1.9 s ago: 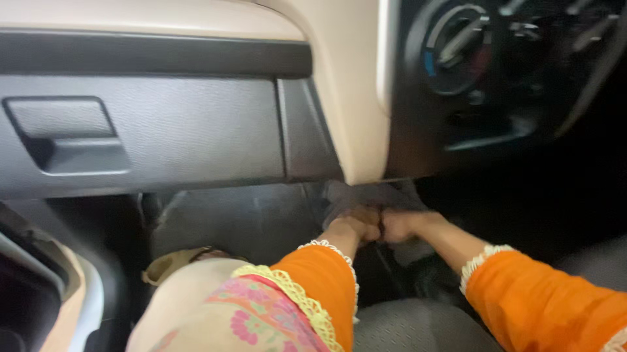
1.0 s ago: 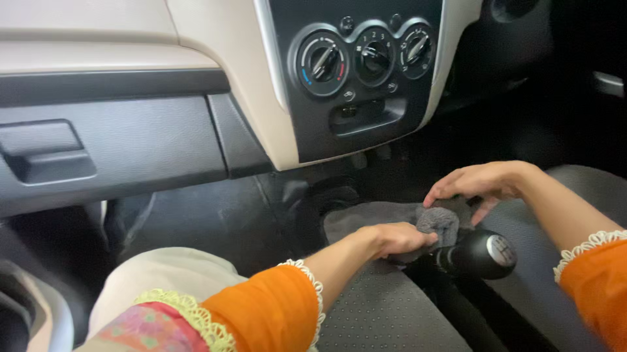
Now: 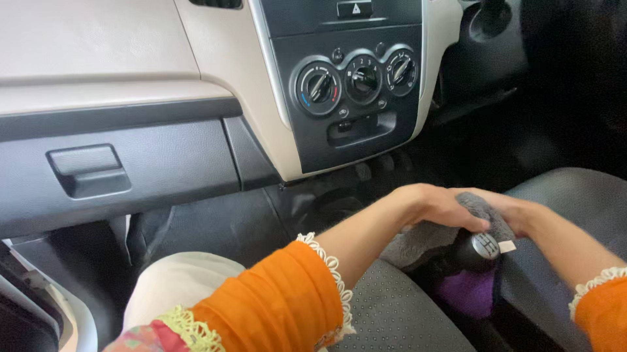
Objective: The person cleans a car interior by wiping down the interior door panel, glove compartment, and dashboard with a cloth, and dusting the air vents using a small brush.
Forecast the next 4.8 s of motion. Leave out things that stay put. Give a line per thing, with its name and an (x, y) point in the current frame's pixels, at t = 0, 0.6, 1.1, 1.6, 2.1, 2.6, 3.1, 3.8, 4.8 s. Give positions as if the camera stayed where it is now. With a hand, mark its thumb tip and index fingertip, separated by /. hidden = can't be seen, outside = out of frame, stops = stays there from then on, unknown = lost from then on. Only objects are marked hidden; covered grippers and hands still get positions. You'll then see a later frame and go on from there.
grey and purple microfiber cloth: (456, 237) (493, 266) (520, 293) (399, 219) (471, 210) (317, 132) (334, 93) (279, 62) (221, 21)
left hand: (485, 232)/(454, 215) (569, 262)/(503, 227) (520, 304)/(525, 272) (358, 163)/(369, 170) (345, 94)/(362, 136) outside outside outside outside
right hand: (451, 202)/(442, 207) (462, 197)/(453, 206) (465, 193)/(449, 212) (433, 176)/(412, 198) outside (286, 92)/(292, 16) (314, 86)/(311, 46) (229, 55)/(227, 8) outside

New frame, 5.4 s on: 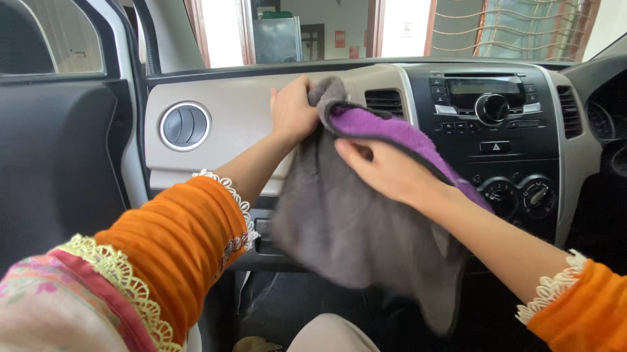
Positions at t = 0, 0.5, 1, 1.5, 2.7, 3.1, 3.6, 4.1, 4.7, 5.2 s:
grey and purple microfiber cloth: (367, 205) (327, 207) (325, 205) (343, 217) (350, 225) (347, 223) stops
left hand: (332, 98)/(313, 95) (317, 111)/(337, 96) (325, 118)/(348, 105) (354, 146)/(330, 67) (358, 136)/(327, 71) stops
right hand: (341, 145)/(346, 141) (409, 94)/(393, 99) (368, 146)/(375, 130) (409, 104)/(395, 100) (386, 103)/(384, 95) (390, 112)/(376, 104) (396, 114)/(393, 104) (382, 123)/(377, 102) (383, 132)/(380, 105) (389, 126)/(388, 112)

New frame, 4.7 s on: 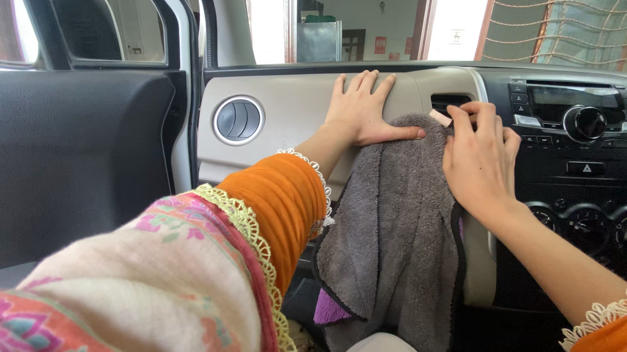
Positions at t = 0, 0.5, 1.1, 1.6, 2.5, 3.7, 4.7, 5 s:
right hand: (446, 140)/(447, 111) (453, 134)/(453, 119) (453, 130)/(459, 119) (450, 129)/(455, 121) (439, 136)/(434, 117) (444, 137)/(446, 123) (463, 120)/(454, 116) (464, 129)/(463, 125)

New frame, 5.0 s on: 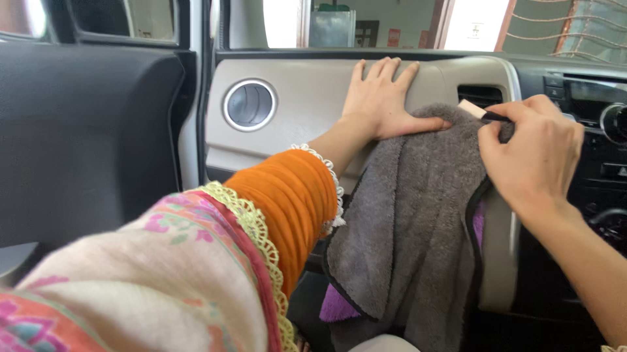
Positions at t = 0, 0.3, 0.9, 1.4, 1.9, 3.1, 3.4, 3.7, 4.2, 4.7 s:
grey and purple microfiber cloth: (409, 223) (410, 223) (408, 225) (418, 220) (418, 220) (422, 225) (418, 224) (421, 225) (420, 224) (414, 225)
right hand: (493, 126)/(492, 122) (489, 128)/(487, 116) (483, 137)/(479, 123) (474, 112)/(463, 102) (475, 116)/(476, 102) (474, 123)/(483, 97) (479, 127)/(496, 101) (472, 127)/(471, 101) (476, 129)/(483, 98) (474, 136)/(484, 112)

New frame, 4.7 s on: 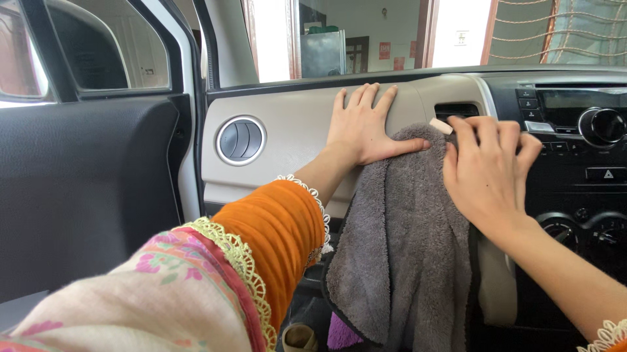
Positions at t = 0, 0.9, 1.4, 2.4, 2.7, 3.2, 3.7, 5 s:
grey and purple microfiber cloth: (404, 238) (402, 238) (402, 238) (401, 241) (400, 243) (402, 241) (403, 240) (396, 253)
left hand: (426, 150)/(388, 84) (424, 149)/(389, 86) (423, 148)/(387, 86) (421, 147)/(385, 84) (421, 148)/(386, 85) (424, 147)/(388, 85) (424, 148)/(388, 85) (419, 167)/(387, 88)
right hand: (448, 149)/(454, 126) (449, 145)/(446, 120) (447, 144)/(445, 120) (449, 151)/(456, 123) (447, 156)/(442, 124) (447, 153)/(451, 121) (451, 152)/(456, 122) (461, 178)/(464, 157)

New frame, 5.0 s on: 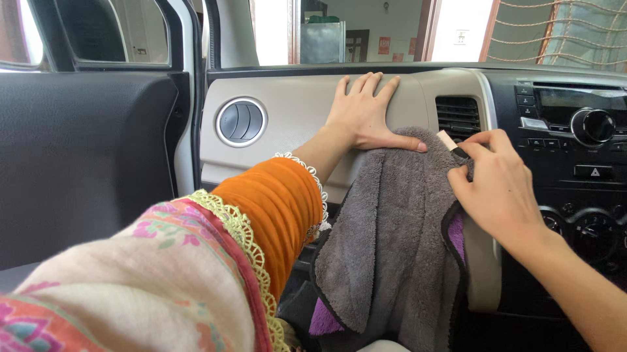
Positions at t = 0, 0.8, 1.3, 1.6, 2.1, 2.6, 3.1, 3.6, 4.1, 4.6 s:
grey and purple microfiber cloth: (392, 239) (406, 238) (405, 237) (404, 237) (405, 237) (394, 238) (396, 236) (403, 236) (408, 235) (399, 235)
right hand: (459, 168)/(464, 148) (473, 144)/(465, 116) (468, 144)/(453, 121) (453, 160)/(443, 130) (455, 156)/(443, 122) (463, 167)/(458, 139) (467, 159)/(458, 133) (475, 145)/(460, 125) (471, 140)/(456, 125) (456, 153)/(459, 141)

